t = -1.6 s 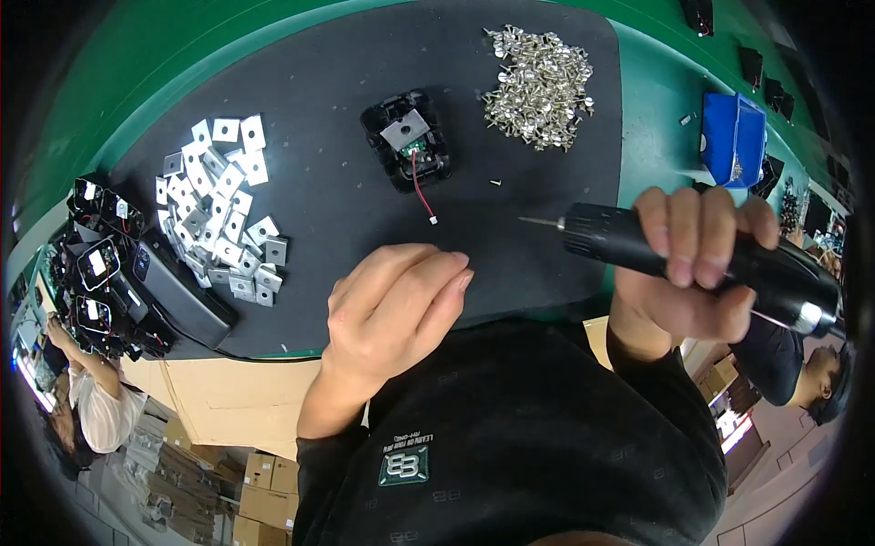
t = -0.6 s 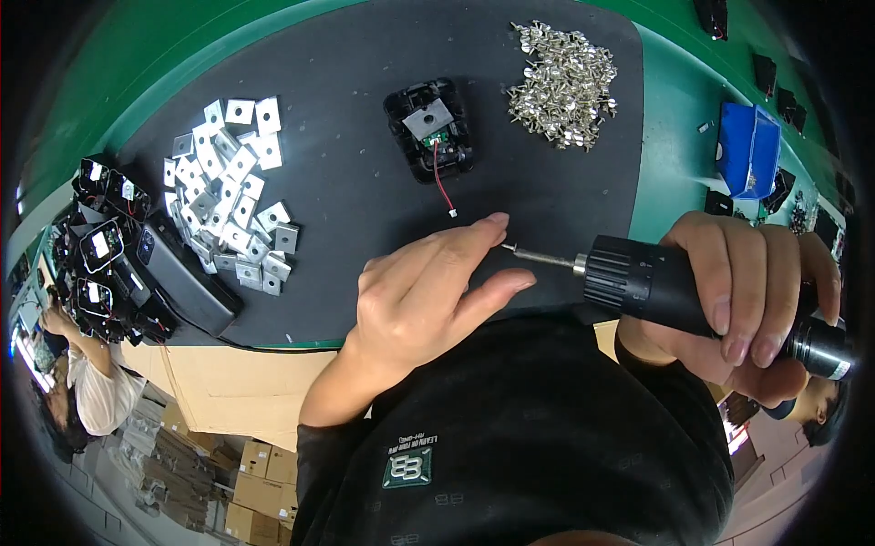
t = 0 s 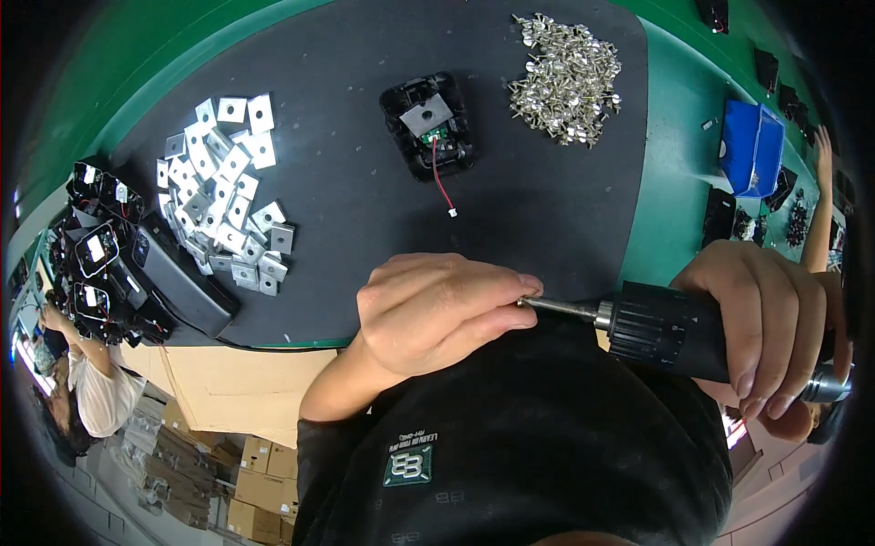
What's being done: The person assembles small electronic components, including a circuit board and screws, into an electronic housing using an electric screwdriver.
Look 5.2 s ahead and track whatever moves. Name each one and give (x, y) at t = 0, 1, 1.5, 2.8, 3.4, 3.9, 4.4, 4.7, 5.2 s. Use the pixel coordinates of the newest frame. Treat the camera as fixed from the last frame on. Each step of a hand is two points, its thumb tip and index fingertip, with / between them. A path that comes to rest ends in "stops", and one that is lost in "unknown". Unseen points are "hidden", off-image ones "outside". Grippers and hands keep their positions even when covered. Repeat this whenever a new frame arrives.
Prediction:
black electric screwdriver: (725, 341) (703, 251) (683, 227) (729, 256) (776, 245) (775, 188) (760, 217) (765, 231) (786, 277)
black housing with red wire: (429, 126) (454, 166) hidden (82, 312) hidden hidden hidden hidden hidden
square metal plate: hidden hidden hidden hidden hidden hidden (279, 250) (298, 226) outside
small silver screw: (521, 300) (491, 174) hidden hidden hidden hidden hidden hidden hidden
small silver screw: hidden hidden hidden hidden hidden (618, 94) (617, 135) (616, 142) (699, 166)
left hand: (534, 323)/(518, 280) (464, 197)/(453, 99) unknown
right hand: (774, 437)/(823, 375) (754, 403)/(832, 308) (747, 374)/(818, 272) (715, 306)/(757, 211) (772, 312)/(821, 215) (799, 195)/(816, 164) (810, 278)/(825, 237) (803, 301)/(826, 246) (789, 335)/(809, 283)

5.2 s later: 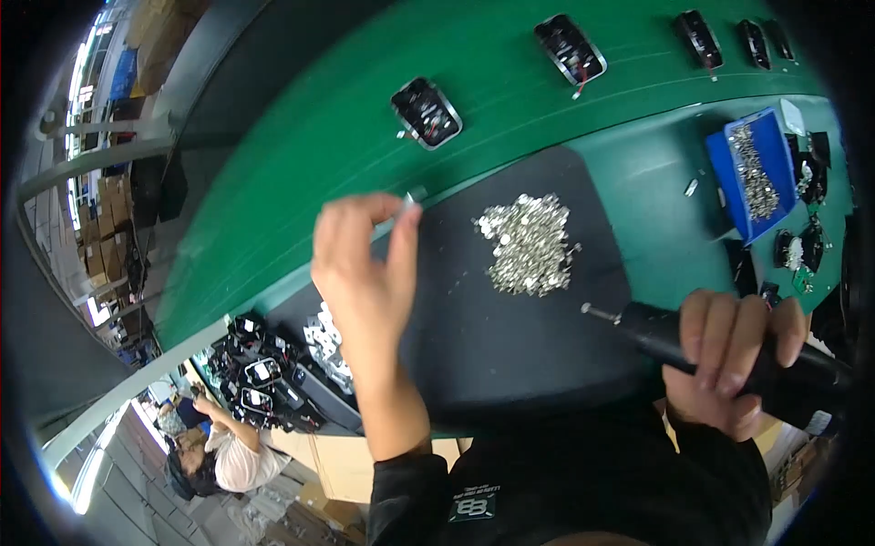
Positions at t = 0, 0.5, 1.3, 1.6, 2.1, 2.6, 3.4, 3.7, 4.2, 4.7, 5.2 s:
black electric screwdriver: (731, 362) (753, 388) (688, 331) (681, 452) (671, 538) (578, 455) (540, 383) (523, 392) (506, 386) (471, 379) (466, 372)
black housing with red wire: (427, 113) (416, 112) (460, 297) (454, 261) (469, 325) (452, 305) (452, 305) (452, 305) (459, 311) (476, 311) (475, 312)
square metal plate: (413, 199) (407, 109) hidden hidden hidden (459, 301) (459, 301) (459, 301) hidden hidden hidden
small silver screw: (587, 308) (619, 328) hidden hidden (511, 491) (465, 375) (438, 355) (437, 350) (429, 334) hidden hidden
left hand: (410, 216)/(393, 215) (404, 120)/(393, 116) (446, 292)/(439, 269) (447, 265)/(433, 232) (497, 337)/(474, 316) (507, 349)/(490, 341) (489, 342)/(464, 334) (490, 337)/(464, 332) (497, 340)/(452, 279) (503, 333)/(470, 272) (502, 333)/(470, 273)
right hand: (732, 426)/(779, 352) (685, 433)/(748, 361) (619, 366)/(651, 296) (601, 482)/(650, 435) (652, 538)/(708, 520) (613, 530)/(634, 473) (583, 496)/(582, 399) (552, 503)/(539, 420) (521, 469)/(508, 402) (480, 428)/(462, 378) (478, 420)/(450, 369)

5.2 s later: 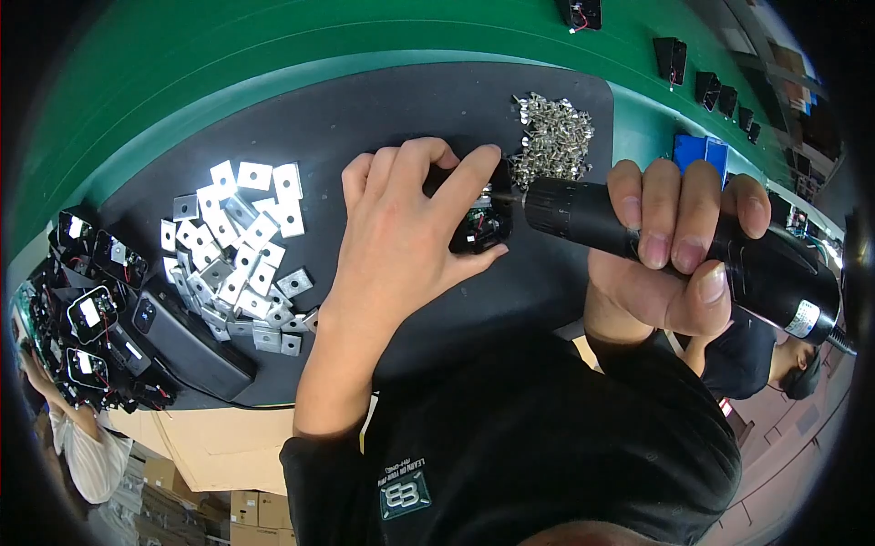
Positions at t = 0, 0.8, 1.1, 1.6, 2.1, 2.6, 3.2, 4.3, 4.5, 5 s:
black electric screwdriver: (690, 248) (684, 251) (681, 252) (670, 300) (696, 306) (715, 269) (681, 255) (690, 280) (699, 268) (710, 271)
black housing with red wire: (473, 212) (448, 202) (458, 207) (474, 216) (490, 226) (490, 209) (479, 209) (126, 422) (131, 403) hidden
left hand: (482, 246)/(488, 158) (492, 229)/(460, 149) (485, 215)/(449, 147) (510, 200)/(508, 150) (502, 233)/(503, 160) (502, 234)/(498, 141) (498, 227)/(494, 144) (124, 407)/(115, 412) (124, 389)/(118, 400) (120, 414)/(107, 423)
right hand: (704, 304)/(763, 227) (617, 261)/(623, 241) (622, 254)/(625, 240) (629, 303)/(630, 225) (614, 371)/(675, 339) (630, 338)/(684, 269) (605, 305)/(645, 231) (648, 315)/(668, 231) (666, 308)/(678, 226) (697, 318)/(742, 224)

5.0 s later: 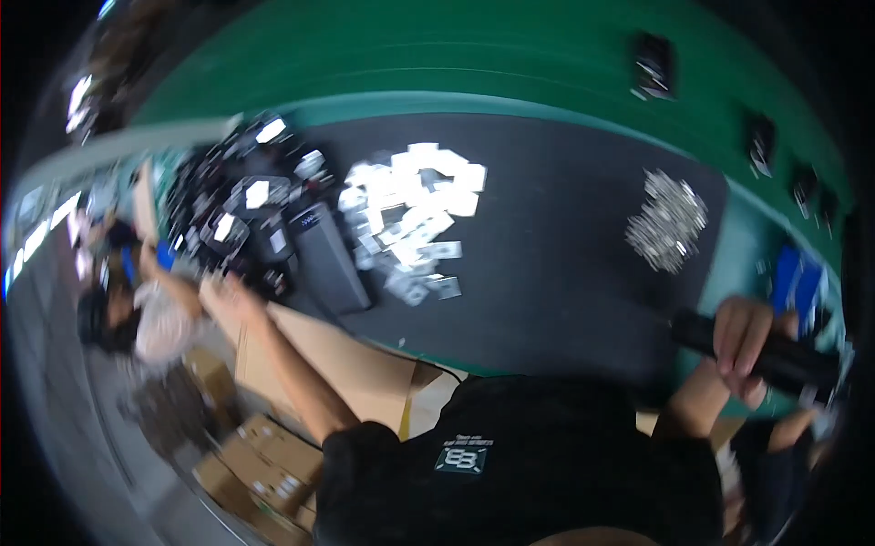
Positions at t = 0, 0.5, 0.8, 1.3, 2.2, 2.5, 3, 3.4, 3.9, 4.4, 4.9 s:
black electric screwdriver: (755, 355) (787, 318) (783, 315) (773, 333) (765, 355) (765, 357) (770, 372) (758, 355) (743, 387) (747, 405) (736, 390)
black housing with red wire: (654, 64) (654, 64) (654, 64) (654, 64) (654, 64) (654, 64) (630, 63) (578, 221) (576, 228) stops
square metal plate: hidden (442, 282) (440, 287) (504, 270) (596, 20) (594, 33) (601, 47) (572, 212) (576, 222) stops
small silver screw: hidden hidden (705, 250) (700, 276) (717, 287) (715, 294) (724, 312) (660, 309) (634, 330) (632, 345) hidden
left hand: (229, 276)/(209, 276) (427, 288)/(410, 262) (439, 304)/(432, 276) (500, 278)/(499, 264) (581, 24)/(582, 11) (577, 33)/(568, 26) (586, 44)/(580, 24) (556, 207)/(550, 177) (628, 327)/(629, 297) (634, 353)/(633, 322) (611, 352)/(620, 285)
right hand: (733, 400)/(790, 317) (798, 345)/(825, 309) (797, 342)/(827, 301) (784, 376)/(811, 332) (739, 391)/(771, 357) (739, 401)/(769, 367) (741, 406)/(771, 373) (763, 407)/(797, 368) (766, 445)/(800, 411) (770, 470)/(793, 442) (751, 465)/(770, 440)

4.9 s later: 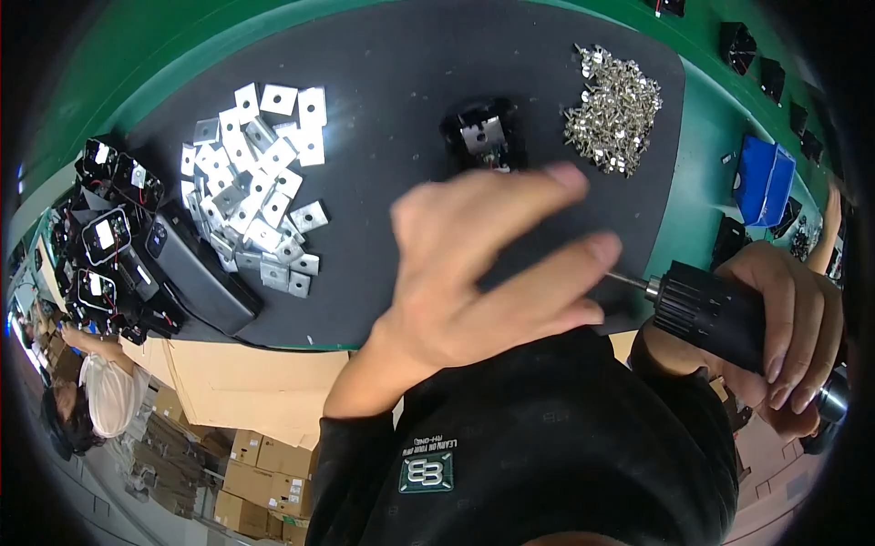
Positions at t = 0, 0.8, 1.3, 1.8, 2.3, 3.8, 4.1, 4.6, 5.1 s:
black electric screwdriver: (749, 330) (700, 251) (686, 234) (693, 230) (644, 286) (734, 215) (678, 313) (680, 388) (655, 276)
black housing with red wire: (484, 138) (510, 192) (513, 191) (514, 183) (488, 198) (524, 151) (513, 162) (497, 185) (457, 139)
left hand: (577, 312)/(581, 224) (514, 231)/(526, 139) (523, 230)/(523, 134) (544, 224)/(535, 148) (521, 241)/(520, 153) (538, 201)/(539, 110) (536, 198)/(541, 109) (510, 208)/(530, 141) (477, 170)/(472, 89)
right hand: (782, 430)/(796, 390) (749, 408)/(818, 320) (740, 406)/(830, 295) (750, 398)/(787, 312) (655, 449)/(715, 455) unknown

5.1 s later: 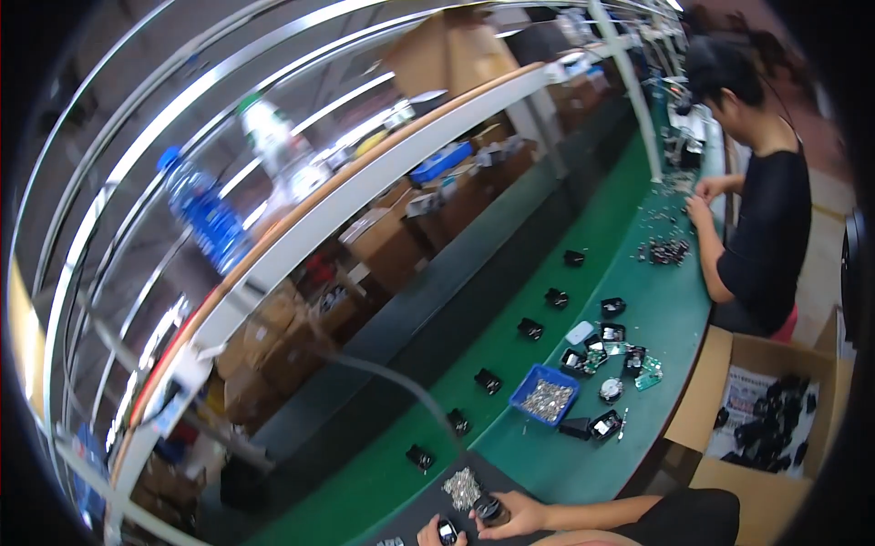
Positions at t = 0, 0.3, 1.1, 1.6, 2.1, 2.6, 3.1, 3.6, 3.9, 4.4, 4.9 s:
black electric screwdriver: (488, 509) (486, 502) (508, 490) (506, 493) (524, 489) (530, 477) (533, 491) (544, 494) (535, 490) (485, 544) hidden
black housing with red wire: (447, 531) (448, 532) (449, 535) (439, 528) outside outside outside outside hidden hidden hidden
left hand: (460, 535)/(436, 517) (464, 538)/(440, 521) (468, 543)/(426, 521) (456, 534)/(419, 518) outside outside outside outside outside (510, 533)/(501, 525) (514, 519)/(513, 516)
right hand: (482, 538)/(474, 519) (484, 539)/(461, 502) (485, 511)/(489, 485) (484, 512)/(494, 504) (509, 498)/(513, 477) (517, 476)/(515, 460) (522, 492)/(527, 473) (538, 492)/(545, 474) (519, 501)/(530, 480) (508, 482)/(496, 478) (546, 52)/(541, 42)

